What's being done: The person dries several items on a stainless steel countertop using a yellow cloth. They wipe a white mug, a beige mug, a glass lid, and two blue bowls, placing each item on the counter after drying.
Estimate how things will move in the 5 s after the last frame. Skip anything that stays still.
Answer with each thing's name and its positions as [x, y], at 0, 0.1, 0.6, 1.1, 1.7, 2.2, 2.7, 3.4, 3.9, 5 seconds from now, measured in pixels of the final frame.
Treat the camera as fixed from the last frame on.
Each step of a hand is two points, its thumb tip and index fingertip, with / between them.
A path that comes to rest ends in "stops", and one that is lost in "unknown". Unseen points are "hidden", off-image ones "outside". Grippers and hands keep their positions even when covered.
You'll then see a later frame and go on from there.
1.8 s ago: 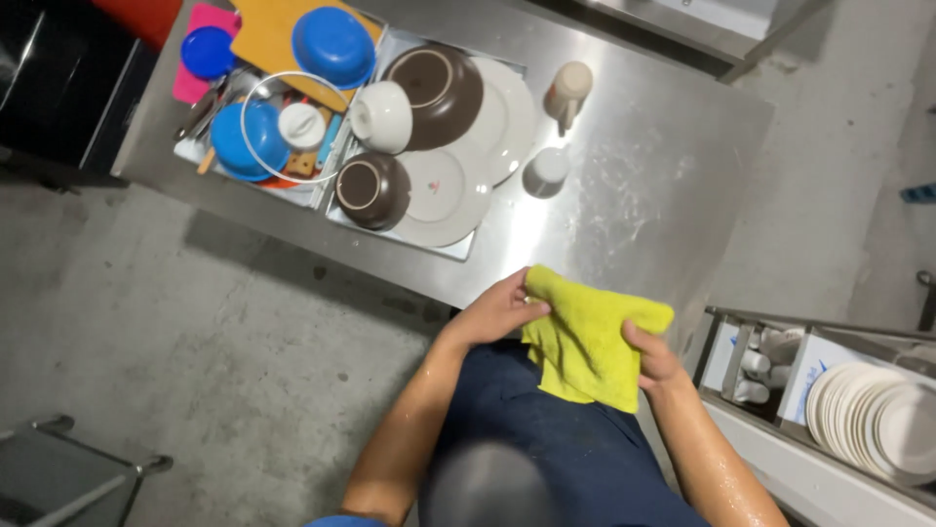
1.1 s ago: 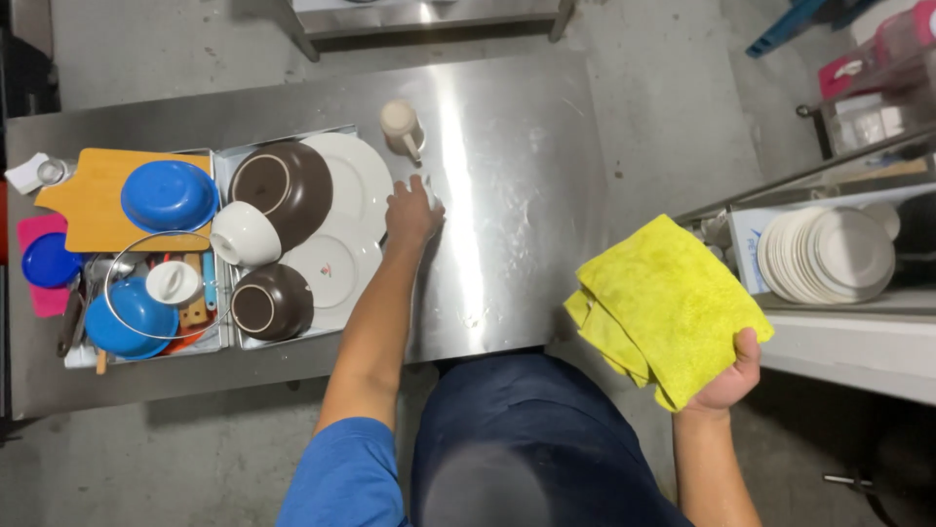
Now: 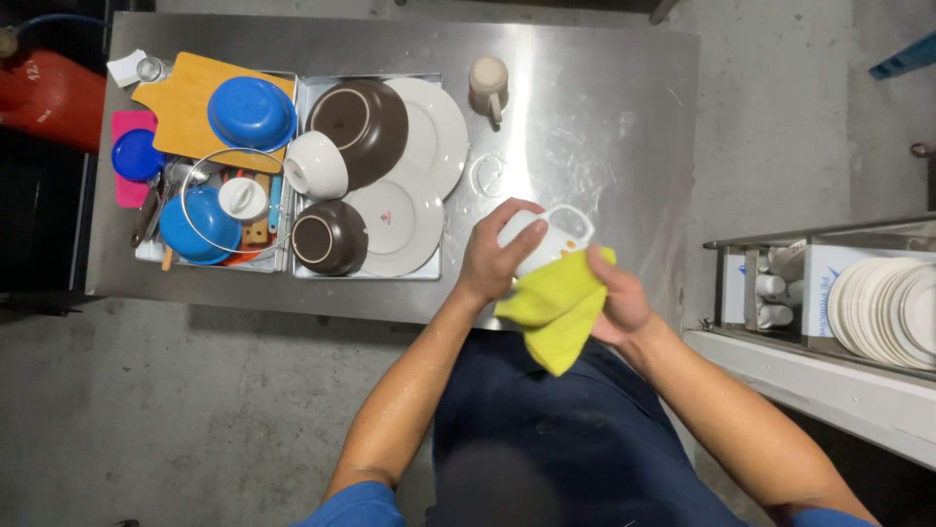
yellow cloth: [559, 305] [573, 301] [576, 298] [595, 302] [699, 192] [576, 190] [623, 217] [577, 213] [590, 227] [589, 246]
white mug with gold pattern: [541, 243] [543, 238] [555, 270] [561, 267] [530, 240] [542, 246] [539, 236] [513, 220] [528, 255] [538, 265]
left hand: [542, 226]/[541, 215] [546, 244]/[547, 214] [561, 225]/[553, 227] [578, 287]/[551, 242] [505, 221]/[508, 186] [570, 272]/[512, 213] [534, 244]/[479, 188] [485, 205]/[490, 171] [499, 216]/[519, 200] [490, 225]/[502, 206]
right hand: [593, 246]/[541, 250] [616, 234]/[559, 229] [547, 335]/[533, 294] [619, 218]/[568, 236] [711, 205]/[685, 170] [592, 174]/[557, 187] [606, 196]/[580, 202] [553, 265]/[561, 198] [575, 221]/[555, 210] [581, 237]/[562, 221]

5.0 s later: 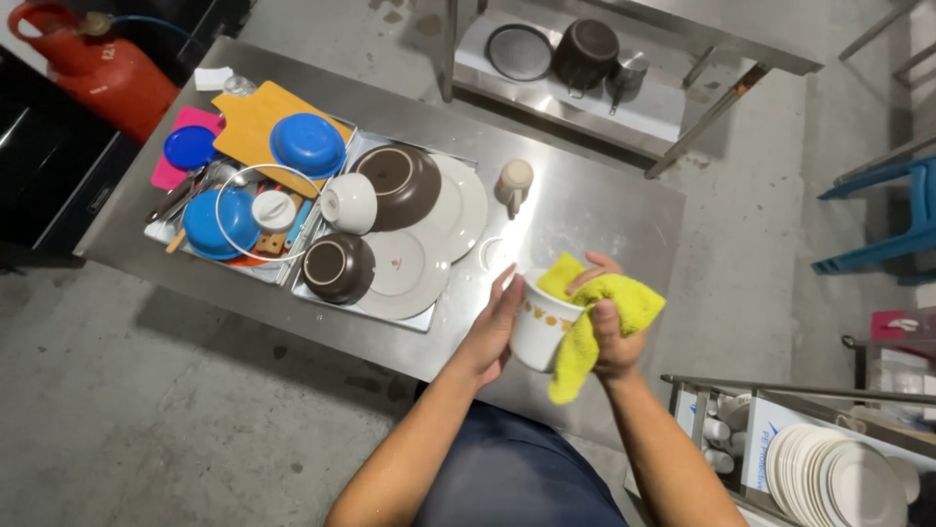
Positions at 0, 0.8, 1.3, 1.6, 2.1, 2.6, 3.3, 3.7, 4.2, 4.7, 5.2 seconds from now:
yellow cloth: [600, 315] [514, 289] [555, 299] [629, 261] [551, 329] [528, 412] [566, 400] [600, 318] [560, 317] [640, 299] [632, 274]
white mug with gold pattern: [541, 326] [513, 294] [490, 267] [495, 291] [509, 328] [527, 356] [571, 345] [545, 369] [510, 325] [582, 342] [565, 307]
left hand: [511, 278]/[520, 268] [488, 257]/[529, 239] [425, 238]/[504, 227] [447, 269]/[498, 253] [508, 286]/[515, 286] [540, 332]/[552, 305] [564, 329]/[565, 307] [553, 343]/[566, 317] [517, 305]/[511, 290] [539, 339]/[551, 272] [536, 320]/[551, 307]
right hand: [596, 304]/[578, 288] [489, 331]/[505, 271] [533, 333]/[526, 323] [663, 250]/[655, 200] [511, 391]/[513, 354] [545, 360]/[513, 338] [628, 320]/[552, 313] [605, 315]/[587, 323] [527, 363]/[544, 313] [632, 290]/[611, 290] [642, 260]/[617, 267]

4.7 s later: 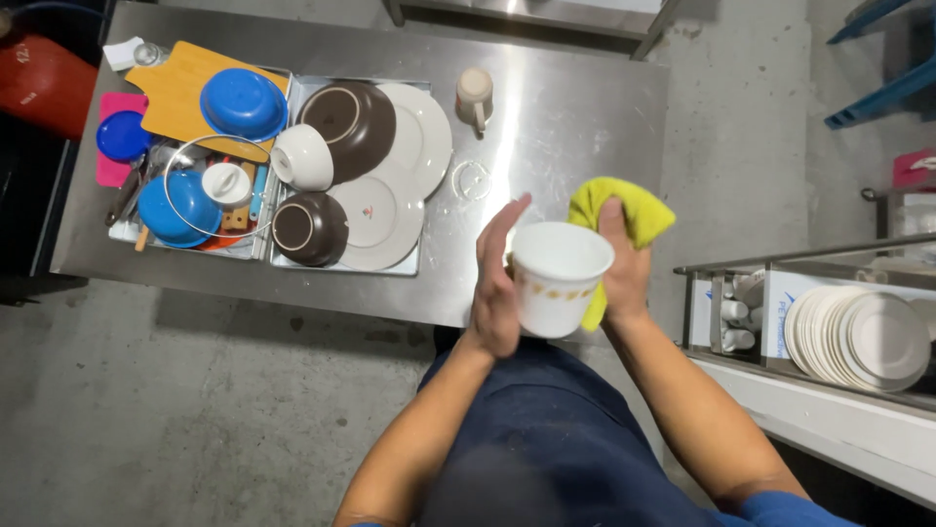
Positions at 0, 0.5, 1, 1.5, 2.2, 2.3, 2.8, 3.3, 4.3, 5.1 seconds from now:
yellow cloth: [617, 217] [606, 191] [547, 191] [539, 261] [636, 276] [658, 281] [653, 260] [554, 266] [594, 229] [570, 229]
white mug with gold pattern: [557, 277] [547, 240] [505, 258] [446, 220] [585, 264] [605, 280] [542, 260] [466, 249] [531, 223] [514, 232]
left hand: [510, 283]/[513, 208] [519, 260]/[533, 243] [487, 245]/[490, 205] [378, 210]/[445, 170] [593, 306]/[571, 207] [614, 332]/[591, 230] [550, 290]/[536, 236] [406, 228]/[471, 213] [475, 162]/[510, 161] [492, 209]/[518, 202]
right hand: [606, 209]/[586, 213] [613, 173]/[588, 187] [538, 193]/[541, 175] [521, 327]/[510, 292] [661, 288]/[649, 251] [653, 278]/[662, 254] [682, 235]/[684, 214] [565, 278]/[561, 233] [510, 288]/[519, 239] [543, 217]/[544, 227]

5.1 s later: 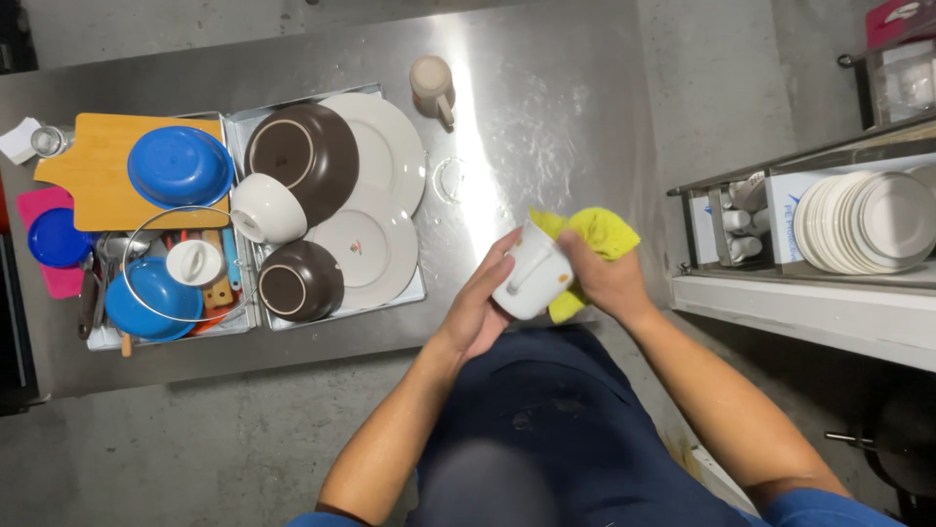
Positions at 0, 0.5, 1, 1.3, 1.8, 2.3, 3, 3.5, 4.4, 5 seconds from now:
yellow cloth: [589, 246] [553, 215] [546, 240] [596, 247] [513, 239] [569, 252] [501, 256] [645, 297] [711, 311] [676, 265]
white mug with gold pattern: [534, 272] [481, 245] [519, 281] [532, 278] [526, 274] [520, 270] [480, 202] [534, 149] [583, 116] [583, 116]
beige mug with red hearts: [431, 85] [431, 85] [431, 85] [431, 85] [431, 85] [431, 85] [431, 85] [431, 85] [448, 135] [458, 167]
left hand: [506, 259]/[526, 231] [474, 237]/[470, 204] [495, 263]/[512, 227] [489, 254]/[552, 262] [461, 240]/[480, 210] [480, 229]/[533, 225] [440, 210]/[483, 202] [555, 151]/[508, 127] [477, 79]/[424, 41] [421, 156]/[455, 150]
right hand: [558, 241]/[557, 246] [502, 293]/[500, 248] [544, 270]/[533, 219] [588, 228]/[568, 235] [463, 318]/[470, 268] [568, 247]/[555, 215] [486, 316]/[477, 281] [679, 293]/[666, 287] [767, 309]/[747, 302] [757, 260]/[712, 233]

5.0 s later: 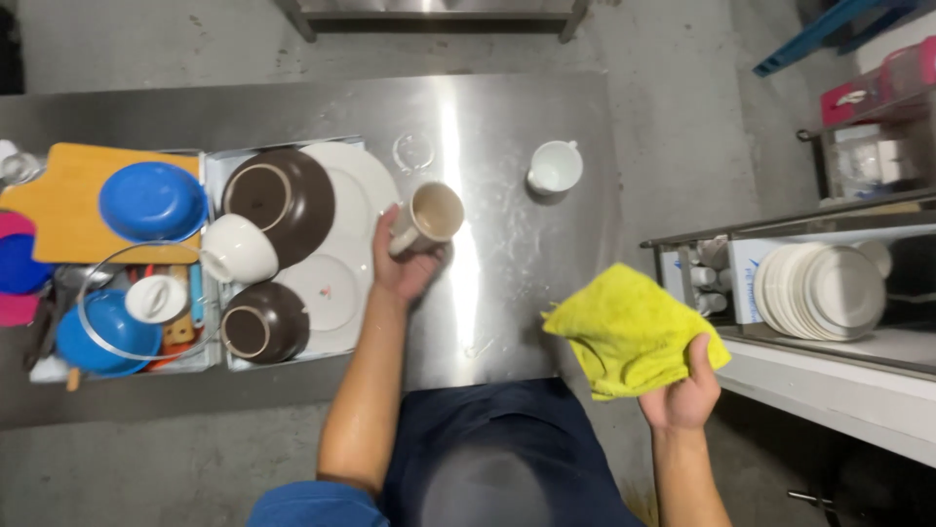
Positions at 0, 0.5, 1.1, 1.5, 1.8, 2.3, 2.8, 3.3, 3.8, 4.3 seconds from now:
yellow cloth: [632, 332] [439, 361] [441, 401] [480, 381] [440, 425] [488, 374] [475, 378] [500, 283] [407, 398] [445, 337]
beige mug with red hearts: [427, 220] [404, 351] [421, 360] [433, 383] [438, 407] [417, 408] [402, 432] [427, 391] [356, 321] [384, 366]
left hand: [389, 209]/[424, 204] [385, 317]/[426, 320] [412, 376]/[426, 327] [424, 348]/[453, 327] [431, 386]/[447, 335] [373, 382]/[431, 329] [386, 427]/[378, 395] [441, 447]/[410, 335] [326, 337]/[332, 284] [392, 407]/[350, 317]
right hand: [706, 334]/[665, 302] [431, 423]/[415, 367] [446, 421]/[426, 363] [440, 413]/[425, 383] [424, 473]/[415, 403] [466, 416]/[425, 397] [482, 395]/[461, 349] [498, 316]/[501, 309] [363, 470]/[352, 416] [416, 350]/[427, 309]

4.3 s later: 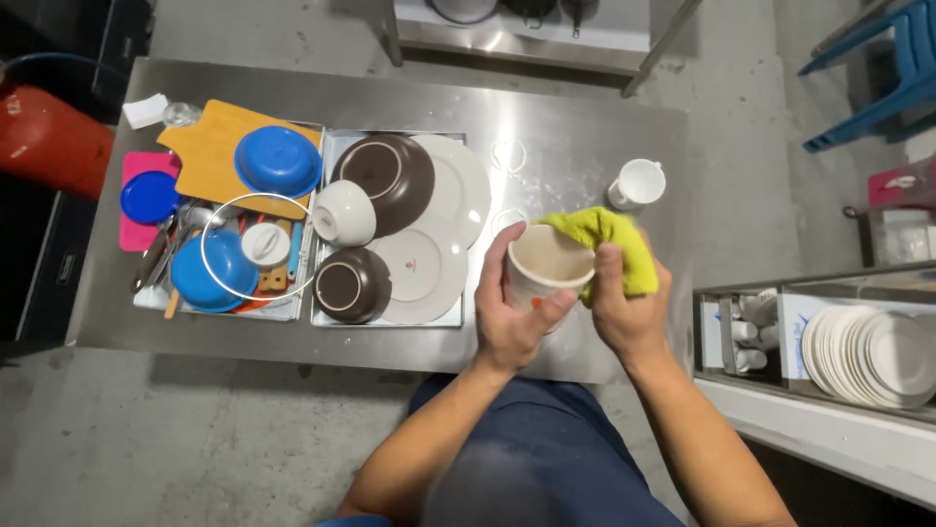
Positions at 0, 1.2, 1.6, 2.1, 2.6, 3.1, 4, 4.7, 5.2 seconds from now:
yellow cloth: [614, 246] [581, 253] [543, 282] [605, 280] [519, 274] [613, 245] [546, 253] [565, 276] [653, 248]
beige mug with red hearts: [547, 271] [552, 313] [507, 279] [550, 292] [519, 221] [518, 264] [520, 304] [545, 224] [567, 290]
left hand: [566, 295]/[521, 226] [528, 266]/[555, 260] [479, 240]/[525, 235] [477, 258]/[528, 244] [477, 248]/[513, 236] [473, 225]/[524, 224] [497, 256]/[536, 239] [490, 239]/[565, 230] [527, 265]/[570, 253]
right hand: [593, 249]/[592, 227] [598, 264]/[576, 216] [522, 337]/[531, 281] [615, 235]/[589, 250] [506, 338]/[494, 301] [687, 254]/[631, 214] [525, 290]/[538, 241] [565, 325]/[569, 319] [676, 282]/[661, 249]

